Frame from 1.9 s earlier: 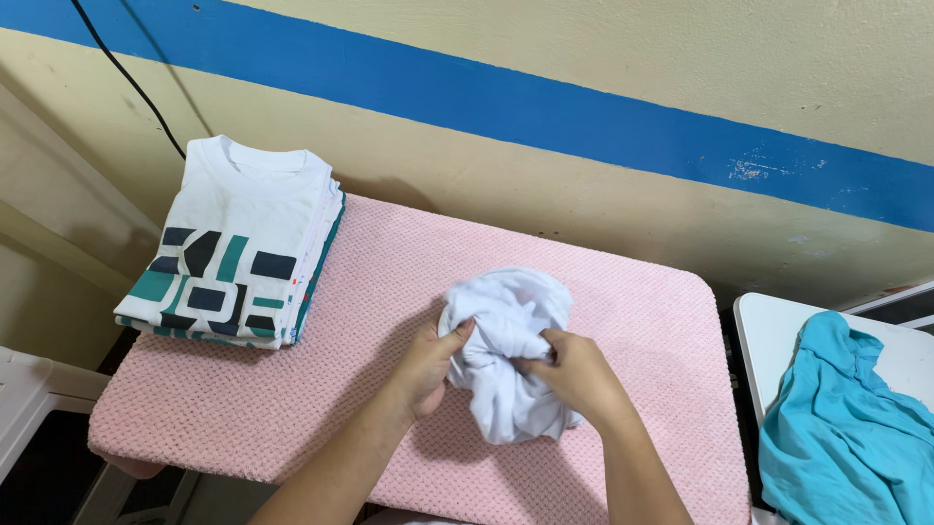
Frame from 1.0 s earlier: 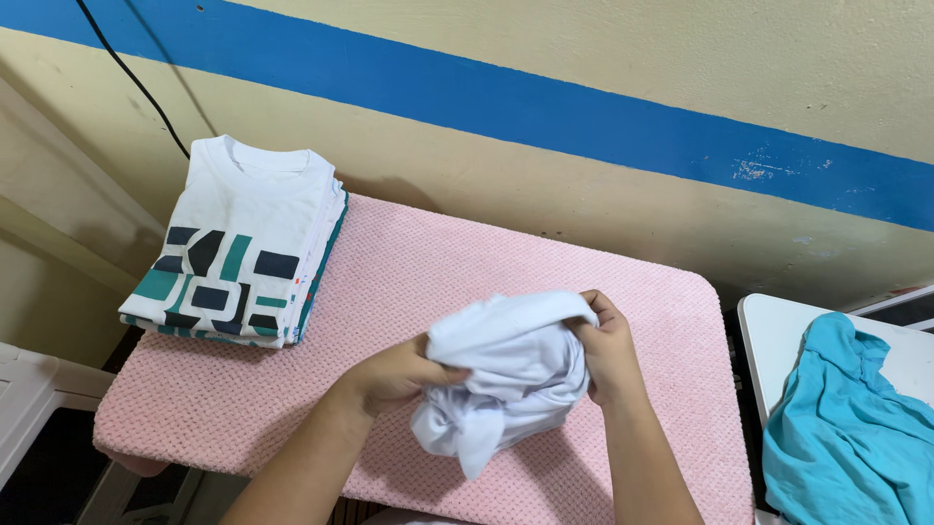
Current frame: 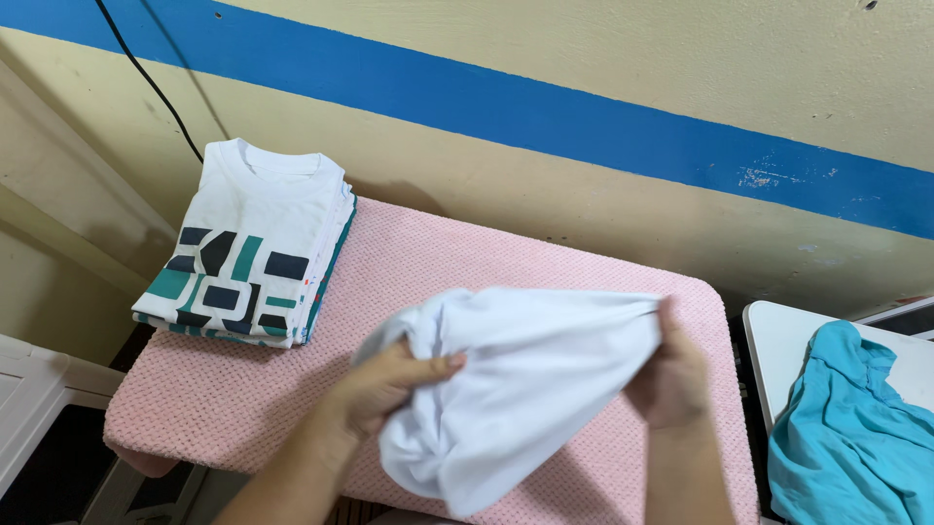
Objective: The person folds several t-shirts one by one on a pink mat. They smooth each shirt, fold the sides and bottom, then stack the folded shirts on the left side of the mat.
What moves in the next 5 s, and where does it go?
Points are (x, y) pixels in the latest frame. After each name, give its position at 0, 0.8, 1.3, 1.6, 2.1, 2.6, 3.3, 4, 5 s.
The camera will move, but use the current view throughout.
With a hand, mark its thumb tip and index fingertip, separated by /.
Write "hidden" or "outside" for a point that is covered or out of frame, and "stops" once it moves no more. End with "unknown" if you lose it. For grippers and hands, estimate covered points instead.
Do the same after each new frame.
white buttoned t-shirt: (504, 386) (561, 322) (516, 357) (536, 354) (570, 366) (604, 161) (528, 365) (515, 375) (519, 365)
left hand: (462, 357)/(471, 331) (429, 317)/(422, 264) (381, 360)/(389, 339) (328, 355)/(341, 301) (311, 299)/(326, 254) (401, 153)/(352, 34) (366, 409)/(356, 354) (379, 370)/(371, 342) (420, 209)/(404, 210)
right hand: (670, 299)/(609, 294) (775, 340)/(739, 314) (650, 421)/(644, 413) (769, 442)/(745, 381) (881, 405)/(851, 401) outside/(920, 301) (720, 515)/(725, 518) (708, 396)/(712, 397) (680, 287)/(695, 300)

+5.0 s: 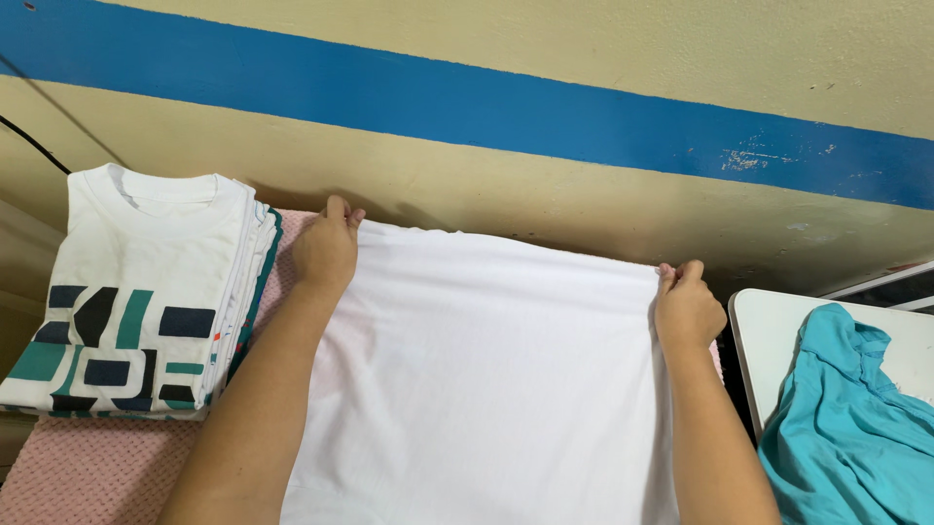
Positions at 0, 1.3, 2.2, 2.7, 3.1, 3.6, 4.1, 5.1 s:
white buttoned t-shirt: (489, 379) (493, 384) (483, 396) (499, 389) (499, 344) (502, 353) (500, 356) (484, 341)
left hand: (361, 210)/(343, 213) (478, 338)/(472, 298) (254, 437)/(292, 406) (260, 491)/(323, 474) (323, 340)/(303, 300) (310, 406)/(314, 356) (316, 395)/(309, 362) (395, 419)/(345, 360)
right hand: (666, 268)/(683, 282) (531, 349)/(545, 312) (712, 518)/(711, 472) (712, 516)/(697, 495) (683, 412)/(698, 379) (688, 456)/(686, 426) (687, 461)/(697, 416) (626, 403)/(648, 375)

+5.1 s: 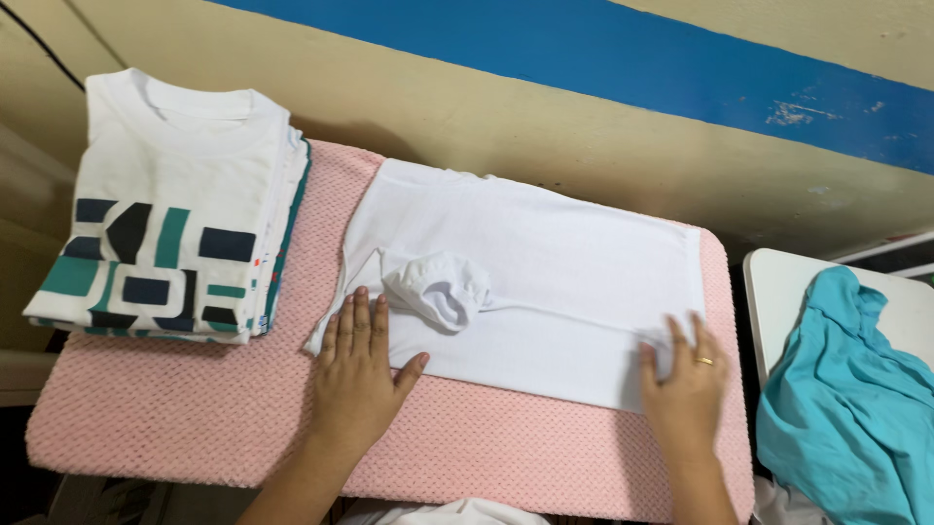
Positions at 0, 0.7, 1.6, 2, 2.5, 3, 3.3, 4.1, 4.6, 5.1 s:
white buttoned t-shirt: (518, 284) (535, 297) (537, 278) (528, 295) (522, 292) (515, 295) (527, 300) (534, 318) stops
left hand: (425, 357)/(376, 297) (430, 357)/(386, 298) (433, 356)/(382, 291) (413, 350)/(398, 301) (439, 389)/(423, 320) (416, 144)/(400, 143) (417, 164)/(388, 160) (366, 228)/(357, 216) (381, 275)/(354, 272) (390, 312)/(355, 277)
right hand: (646, 352)/(668, 327) (426, 237)/(432, 227) (432, 233)/(445, 213) (413, 368)/(403, 335) (614, 253)/(639, 222) (682, 237)/(685, 227) (683, 238)/(690, 233) (709, 316)/(713, 314) (698, 339)/(694, 332) (680, 319)/(703, 335)

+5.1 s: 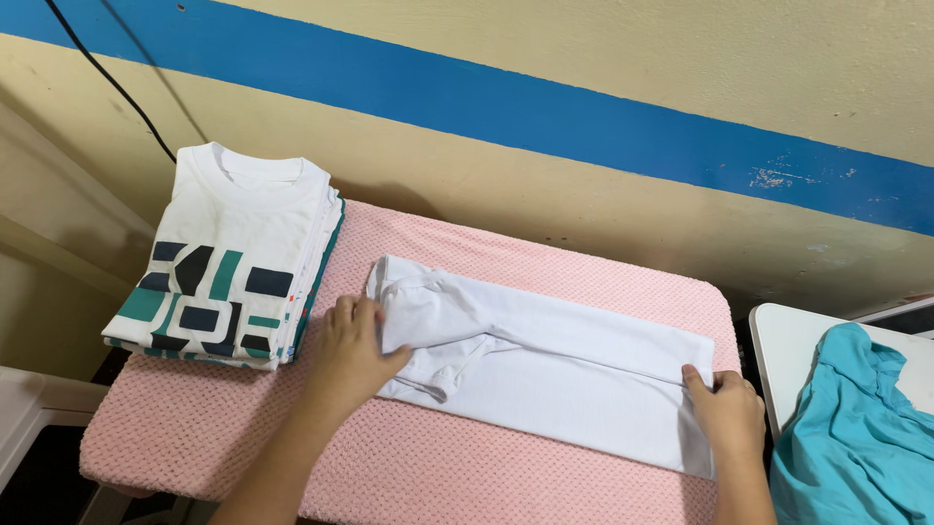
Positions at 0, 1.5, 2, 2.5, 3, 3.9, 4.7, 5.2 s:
white buttoned t-shirt: (536, 362) (450, 346) (466, 343) (446, 326) (411, 344) (257, 261) (258, 245) (258, 245)
turquoise t-shirt: (858, 435) (858, 435) (858, 435) (858, 435) (858, 435) (858, 435) (858, 435) outside
left hand: (405, 351)/(376, 318) (385, 332)/(378, 270) (423, 303)/(399, 266) (489, 348)/(474, 313) (343, 326)/(387, 316) (182, 317)/(199, 283) (370, 347)/(355, 317) (520, 347)/(526, 332)
right hand: (687, 370)/(713, 388) (476, 334)/(498, 293) (470, 374)/(518, 301) (506, 335)/(537, 286) (471, 318)/(499, 259) (443, 340)/(447, 305) (500, 347)/(505, 320) (819, 458)/(881, 447)

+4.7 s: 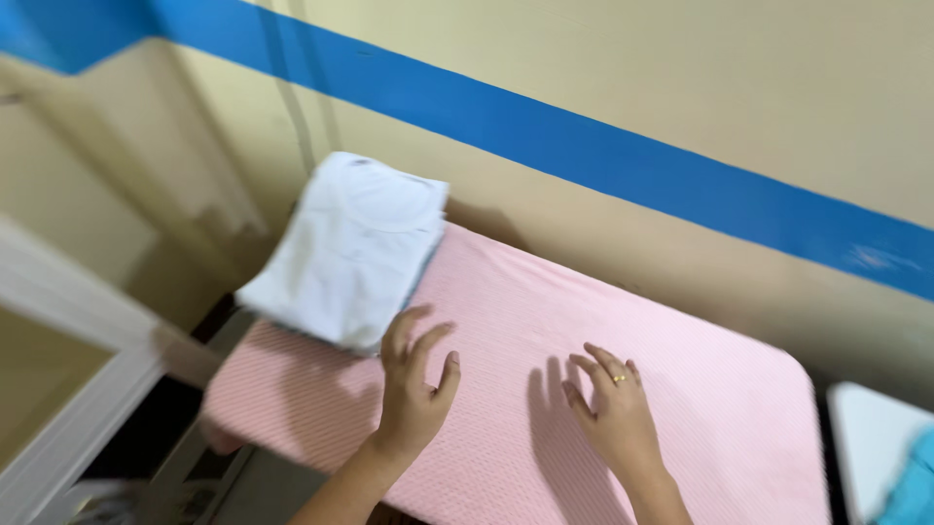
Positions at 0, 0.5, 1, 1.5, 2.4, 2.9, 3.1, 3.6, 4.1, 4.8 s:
turquoise t-shirt: (912, 489) outside (918, 435) (660, 409) (628, 388) (628, 402) (640, 399) (633, 393) (613, 381) (602, 399)
left hand: (453, 359)/(448, 328) (589, 389)/(597, 375) (555, 378)/(561, 355) (528, 334)/(545, 326) (532, 307)/(531, 299) (576, 350)/(576, 333) (581, 355)/(583, 345) (564, 362)/(567, 355) (544, 352)/(557, 328) (546, 381)/(572, 385)
right hand: (567, 385)/(576, 360) outside outside (741, 392)/(739, 379) (610, 398)/(616, 367) (588, 351)/(599, 342) (596, 356)/(606, 352) (574, 381)/(595, 362) (583, 399)/(597, 355) (605, 370)/(604, 337)

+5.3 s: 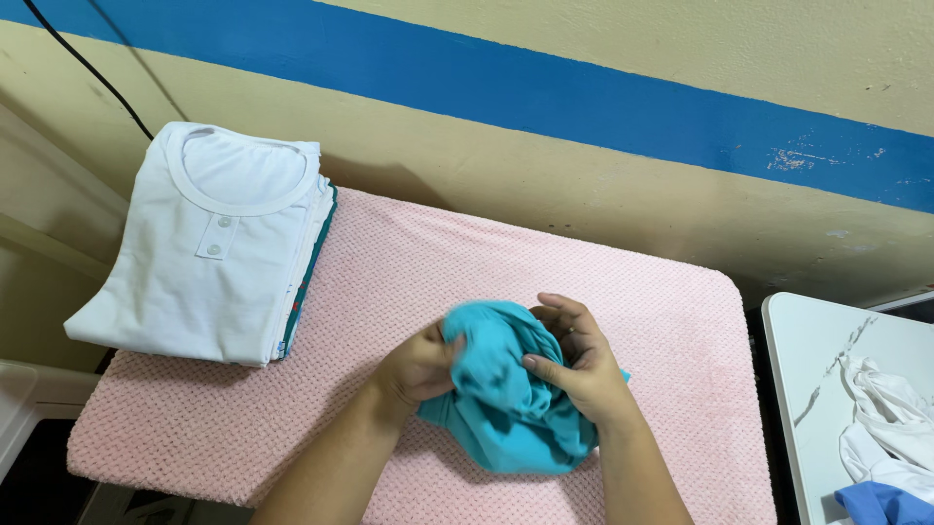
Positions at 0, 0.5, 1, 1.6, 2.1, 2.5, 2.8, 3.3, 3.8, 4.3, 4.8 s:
turquoise t-shirt: (511, 389) (513, 379) (493, 371) (479, 384) (492, 393) (493, 400) (492, 417) (512, 383) (476, 378) (494, 373) (453, 385)
left hand: (467, 346)/(497, 339) (480, 292)/(498, 294) (448, 275)/(492, 296) (441, 346)/(465, 334) (490, 336)/(490, 313) (493, 361)/(495, 323) (476, 368)/(509, 359) (494, 386)/(483, 339) (432, 312)/(468, 312) (434, 336)/(474, 334) (405, 324)/(470, 332)
right hand: (527, 362)/(541, 301) (573, 320)/(574, 318) (555, 400)/(548, 314) (520, 340)/(545, 321) (549, 330)/(545, 320) (541, 345)/(544, 299) (556, 335)/(525, 296) (596, 294)/(598, 292) (517, 371)/(538, 338) (570, 320)/(550, 309) (524, 364)/(491, 357)

